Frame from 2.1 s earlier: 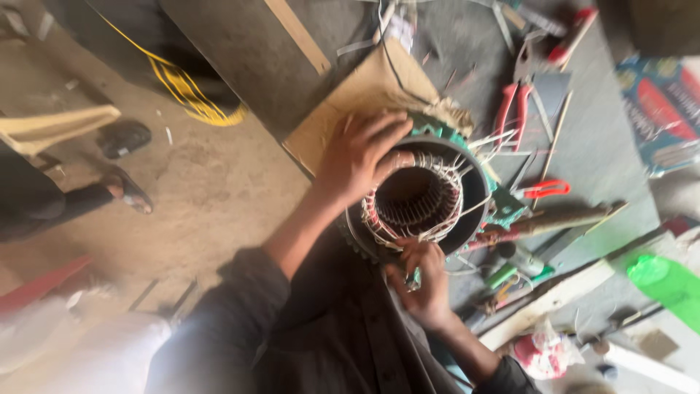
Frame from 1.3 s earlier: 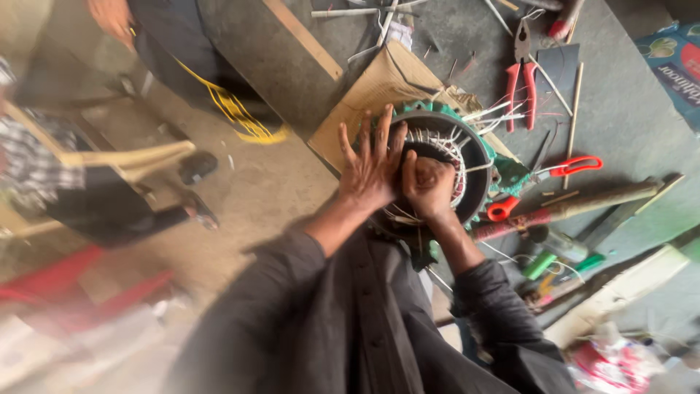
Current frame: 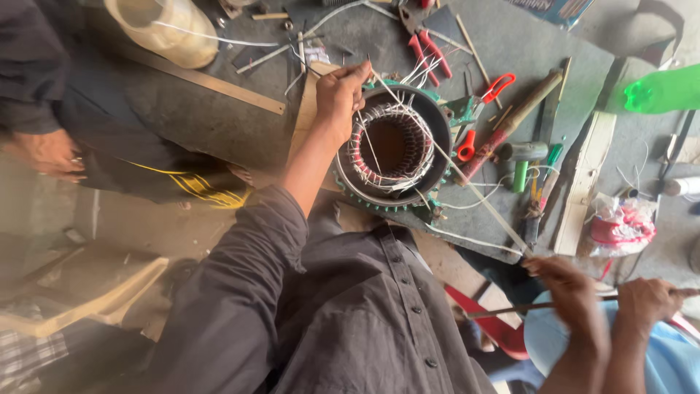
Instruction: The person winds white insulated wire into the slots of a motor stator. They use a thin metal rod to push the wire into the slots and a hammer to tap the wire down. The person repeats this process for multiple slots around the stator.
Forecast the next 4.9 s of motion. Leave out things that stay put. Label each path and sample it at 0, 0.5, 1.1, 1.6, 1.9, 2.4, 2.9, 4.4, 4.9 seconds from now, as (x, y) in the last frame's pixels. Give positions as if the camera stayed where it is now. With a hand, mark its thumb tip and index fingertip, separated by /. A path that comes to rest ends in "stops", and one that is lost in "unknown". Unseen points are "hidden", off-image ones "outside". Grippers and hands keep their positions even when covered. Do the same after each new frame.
white insulated wire: (421, 129) (413, 133) (406, 140) (401, 135) (401, 136) (404, 140) (400, 138) (408, 142) (403, 165)
thin metal rod: hidden (422, 269) (406, 236) (402, 216) (397, 213) (395, 210) (395, 210) hidden hidden
left hand: (367, 63)/(369, 71) (402, 67)/(403, 77) (397, 69)/(399, 81) (401, 62)/(397, 74) (400, 64)/(396, 78) (402, 67)/(399, 80) (401, 67)/(402, 74) (393, 67)/(398, 76) (375, 150)/(378, 156)
right hand: (540, 272)/(532, 264) (462, 265)/(459, 257) (420, 220)/(418, 218) (407, 214)/(406, 209) (399, 219)/(401, 216) (398, 213)/(401, 213) (399, 214)/(403, 213) (399, 228)/(411, 213) (426, 155)/(418, 145)

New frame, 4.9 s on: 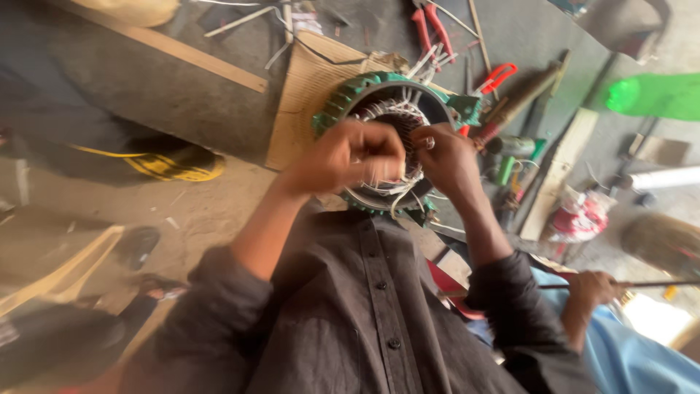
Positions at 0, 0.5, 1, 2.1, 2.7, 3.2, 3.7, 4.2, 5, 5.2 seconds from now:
white insulated wire: (407, 170) (390, 201) (403, 150) (392, 191) (372, 206) (402, 165) (382, 174) (379, 145) (407, 113) (406, 110)
left hand: (392, 169)/(392, 172) (415, 218)/(413, 211) (363, 224)/(366, 226) (389, 162)/(406, 162) (383, 239)/(388, 219) (380, 222)/(384, 177) (392, 214)/(379, 174) (379, 192)/(380, 178) stops
right hand: (424, 150)/(417, 138) (386, 149)/(381, 140) outside (402, 226)/(396, 223) (373, 159)/(385, 161) (437, 116)/(433, 114) (383, 151)/(386, 150) (374, 115)/(383, 114) (380, 166)/(385, 167) (381, 162)/(384, 161)

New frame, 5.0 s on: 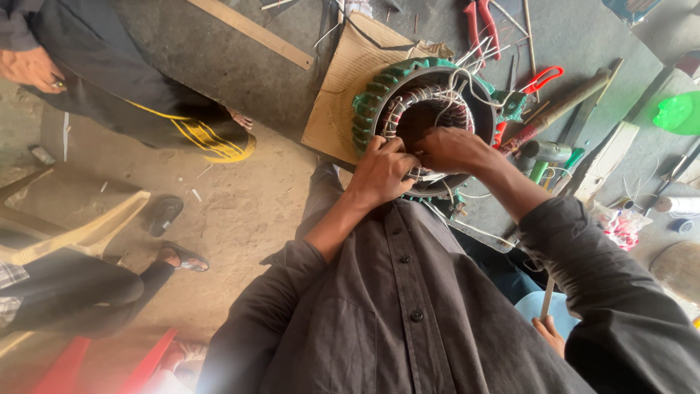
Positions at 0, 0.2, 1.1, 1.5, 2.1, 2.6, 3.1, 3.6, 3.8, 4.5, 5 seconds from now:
green-handled hammer: (544, 160) (544, 160) (544, 160) (544, 160) (544, 160) (544, 160) (544, 160) (544, 160) (538, 154) (446, 216) (436, 206)
white insulated wire: (451, 104) (450, 102) (458, 93) (460, 110) (461, 132) (479, 114) (480, 106) (459, 120) (433, 126) (460, 135) (468, 137)
left hand: (412, 179)/(415, 166) (411, 177)/(414, 165) (410, 171)/(416, 161) (410, 177)/(413, 168) (417, 188)/(414, 172) (408, 126)/(394, 86) (386, 115)/(390, 78) (433, 129)/(417, 137) (390, 139)/(375, 136) (417, 165)/(396, 144) (421, 153)/(414, 145)
right hand: (415, 156)/(419, 158) (417, 152)/(420, 152) (422, 147)/(415, 142) (443, 165)/(446, 168) (433, 138)/(434, 159) (405, 121)/(409, 147) (403, 115)/(396, 137) (559, 142)/(578, 133) (524, 153)/(553, 153) (443, 230)/(433, 222) (427, 218)/(411, 229)

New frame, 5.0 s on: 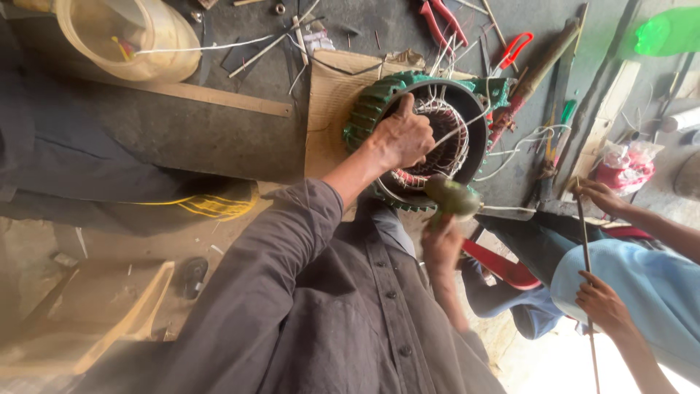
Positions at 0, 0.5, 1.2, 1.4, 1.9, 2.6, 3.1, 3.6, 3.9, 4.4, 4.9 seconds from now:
green-handled hammer: (450, 202) (484, 259) (451, 199) (512, 175) (489, 134) (446, 138) (454, 152) (459, 135) (480, 122) (534, 125) (537, 150)
white insulated wire: (459, 128) (458, 127) (457, 124) (458, 155) (458, 171) (459, 173) (458, 183) (454, 177) (454, 175) (460, 145) (438, 135)
left hand: (419, 156)/(409, 151) (423, 146)/(410, 153) (430, 160)/(416, 150) (455, 233)/(432, 212) (446, 236)/(435, 208) (464, 243)/(443, 206) (473, 251)/(445, 213) (456, 250)/(440, 210) (453, 247)/(440, 202) (458, 227)/(431, 201) (410, 159)/(399, 161)
right hand: (444, 218)/(432, 231) (451, 226)/(433, 233) (447, 213)/(434, 224) (512, 197)/(502, 190) (486, 154)/(483, 169) (456, 161)/(477, 172) (464, 176)/(482, 187) (465, 172)/(459, 158) (470, 147)/(478, 121) (539, 137)/(521, 151) (499, 147)/(507, 138)

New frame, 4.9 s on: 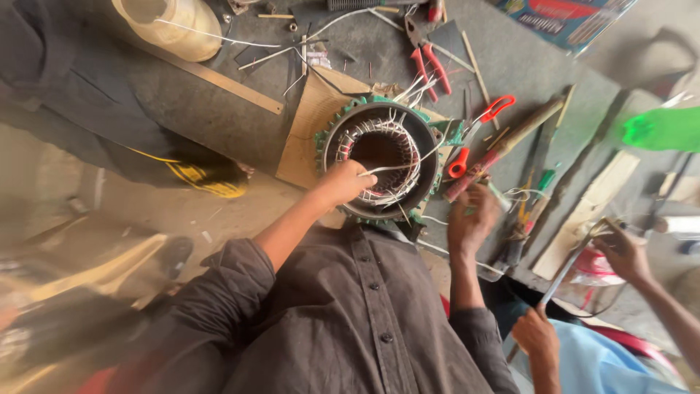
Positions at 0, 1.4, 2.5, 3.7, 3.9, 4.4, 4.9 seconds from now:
white insulated wire: (407, 165) (401, 175) (403, 155) (379, 137) (400, 173) (428, 117) (395, 179)
thin metal rod: hidden hidden (603, 256) (499, 162) (483, 148) (455, 205) (390, 223)
left hand: (375, 179)/(368, 182) (395, 172)/(388, 173) (329, 111)/(329, 93) (343, 122)/(343, 113) (410, 155)/(396, 143) (415, 141)/(412, 115) (358, 179)/(358, 179)
right hand: (462, 191)/(470, 185) (387, 194)/(386, 163) (621, 277)/(624, 267) (635, 155)/(636, 147) (506, 169)/(501, 156) (448, 219)/(441, 219) (393, 226)/(394, 225)

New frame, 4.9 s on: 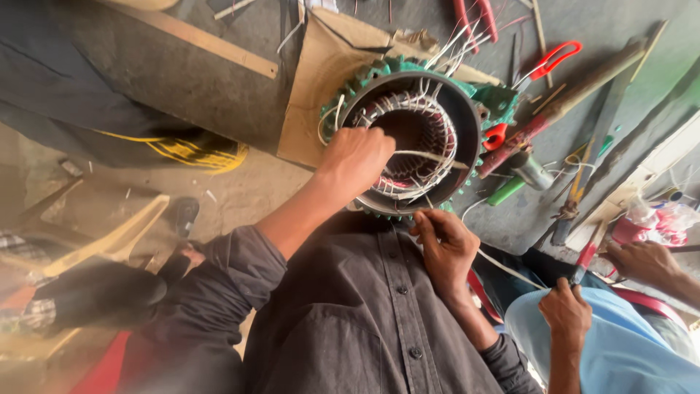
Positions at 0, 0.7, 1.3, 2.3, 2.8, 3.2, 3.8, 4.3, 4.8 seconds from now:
white insulated wire: (421, 155) (432, 143) (435, 143) (404, 177) (369, 187) (379, 197) (367, 186) (413, 173) (433, 175)
thin metal rod: (416, 212) (413, 202) (421, 198) (411, 210) (401, 210) (402, 218) (403, 211) (409, 207) (457, 221)
left hand: (377, 155)/(377, 155) (399, 142)/(397, 145) (399, 139)/(396, 145) (373, 146)/(373, 153) (352, 197)/(357, 177) (357, 205)/(355, 183) (350, 201)/(345, 168) (406, 181)/(408, 145) (401, 180)/(404, 147)
right hand: (420, 216)/(420, 213) (416, 209)/(417, 206) (422, 201)/(424, 202) (411, 213)/(419, 213) (403, 214)/(408, 212) (401, 224)/(408, 221) (404, 217)/(411, 218) (413, 212)/(419, 219) (467, 219)/(468, 225)

